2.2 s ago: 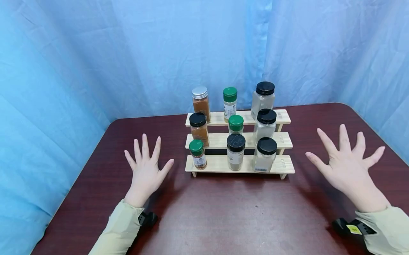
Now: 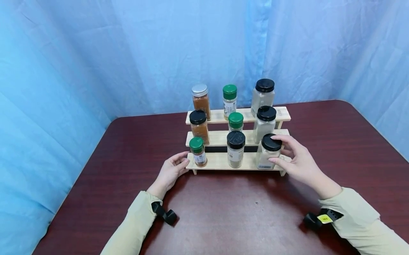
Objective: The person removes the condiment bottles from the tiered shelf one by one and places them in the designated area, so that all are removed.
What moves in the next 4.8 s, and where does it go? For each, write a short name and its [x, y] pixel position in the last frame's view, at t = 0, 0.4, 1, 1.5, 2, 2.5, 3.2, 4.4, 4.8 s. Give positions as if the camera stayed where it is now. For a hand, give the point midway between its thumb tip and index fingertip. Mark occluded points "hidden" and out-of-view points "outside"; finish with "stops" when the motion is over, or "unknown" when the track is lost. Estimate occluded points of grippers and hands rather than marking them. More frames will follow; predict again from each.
small square jar of beige powder with black lid: [268, 152] [296, 148] [313, 134] [305, 129] [301, 126] stops
right hand: [273, 148] [304, 143] [319, 130] [310, 124] [306, 122] [308, 120] [307, 106] [242, 143] [238, 148]

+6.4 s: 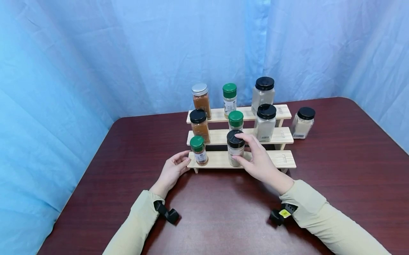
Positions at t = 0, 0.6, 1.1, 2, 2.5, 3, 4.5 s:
round spice bottle with black lid and white label: [236, 149] [239, 150] [250, 154] [287, 153] [305, 151] [320, 149] [326, 122]
right hand: [237, 146] [242, 148] [254, 152] [291, 150] [310, 147] [327, 144] [331, 114]

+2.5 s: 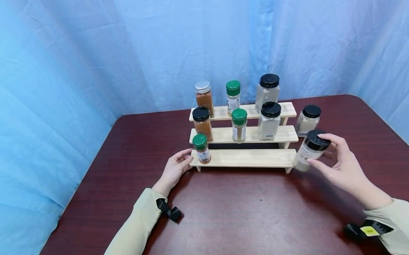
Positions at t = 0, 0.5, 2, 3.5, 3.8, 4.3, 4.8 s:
round spice bottle with black lid and white label: [311, 150] [326, 149] [332, 121] stops
right hand: [316, 146] [333, 143] [337, 112] [340, 105] [320, 115] [285, 139] [257, 147]

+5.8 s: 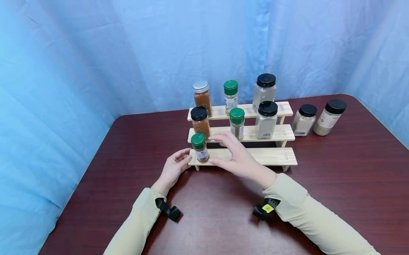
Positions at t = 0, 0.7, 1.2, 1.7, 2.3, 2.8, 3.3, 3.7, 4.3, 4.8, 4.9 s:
small red spice bottle with green cap: [200, 147] [200, 148] [200, 148] [200, 149] [211, 156] [238, 158] [280, 155] [311, 147] [349, 131] [353, 122] [352, 122]
right hand: [213, 149] [204, 149] [204, 146] [205, 148] [215, 155] [241, 157] [283, 154] [319, 144] [357, 126] [359, 114] [358, 114]

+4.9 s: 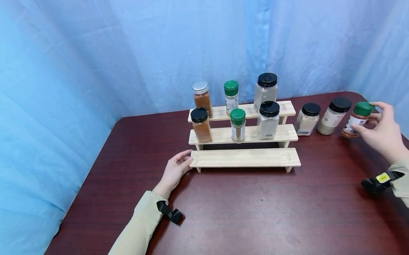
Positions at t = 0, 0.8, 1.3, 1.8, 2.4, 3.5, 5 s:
right hand: [364, 112] [362, 112] [363, 112] [364, 112] [384, 106] [313, 123] [272, 119]

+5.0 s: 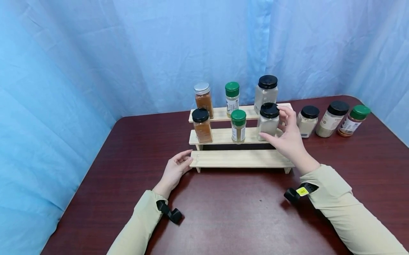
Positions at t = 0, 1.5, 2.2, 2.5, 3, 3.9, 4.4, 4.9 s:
square jar of white powder with black lid: [268, 122] [273, 125] [298, 135] [308, 137] [314, 141] [311, 139] stops
right hand: [272, 120] [277, 123] [304, 134] [314, 136] [319, 137] [316, 134] stops

